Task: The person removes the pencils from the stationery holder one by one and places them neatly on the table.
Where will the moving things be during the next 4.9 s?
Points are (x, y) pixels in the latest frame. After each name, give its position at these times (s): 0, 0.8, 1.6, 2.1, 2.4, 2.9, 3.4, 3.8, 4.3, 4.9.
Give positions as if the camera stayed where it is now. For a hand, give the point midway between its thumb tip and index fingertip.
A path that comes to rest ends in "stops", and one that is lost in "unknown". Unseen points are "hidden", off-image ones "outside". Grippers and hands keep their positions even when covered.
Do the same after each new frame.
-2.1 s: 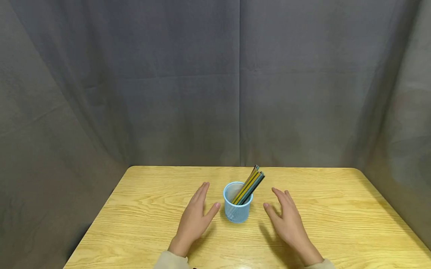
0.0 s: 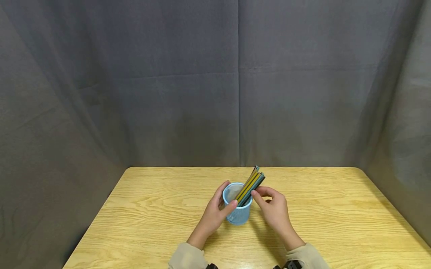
black pencil: (251, 193) (251, 194) (254, 192) (256, 191) (258, 189) (261, 187) (266, 185) (270, 182) (276, 183) (279, 192)
right hand: (251, 188) (251, 189) (253, 187) (256, 185) (258, 183) (262, 181) (267, 177) (271, 176) (277, 176) (278, 182)

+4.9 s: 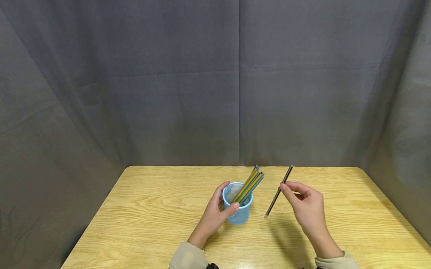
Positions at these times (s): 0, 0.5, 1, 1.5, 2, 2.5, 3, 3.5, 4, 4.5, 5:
black pencil: (279, 192) (279, 199) (277, 205) (276, 211) (275, 215) (273, 218) (273, 220) (272, 221) (273, 223) stops
right hand: (278, 182) (276, 186) (274, 189) (272, 193) (270, 196) (269, 199) (270, 201) (269, 203) (269, 205) stops

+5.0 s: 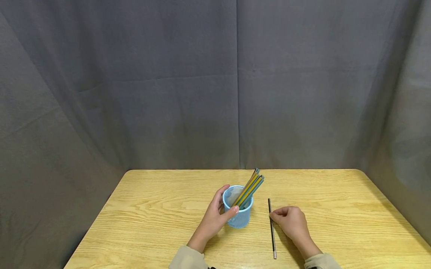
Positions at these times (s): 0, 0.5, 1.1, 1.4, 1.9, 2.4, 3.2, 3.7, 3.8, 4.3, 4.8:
right hand: (269, 210) (269, 208) (268, 202) (267, 199) (265, 198) (265, 196) (260, 194) (257, 191) stops

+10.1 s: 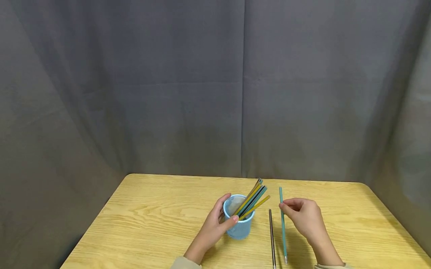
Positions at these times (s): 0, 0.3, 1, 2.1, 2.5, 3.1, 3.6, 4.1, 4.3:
teal pencil: (283, 225) (283, 228) (281, 234) (278, 239) (277, 240) stops
right hand: (277, 200) (276, 205) (276, 211) (273, 217) stops

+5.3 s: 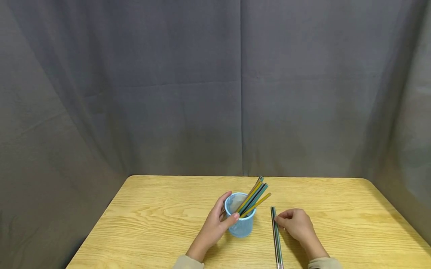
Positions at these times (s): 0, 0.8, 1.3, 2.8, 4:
right hand: (274, 214) (273, 209) (271, 202) (262, 199) (254, 205)

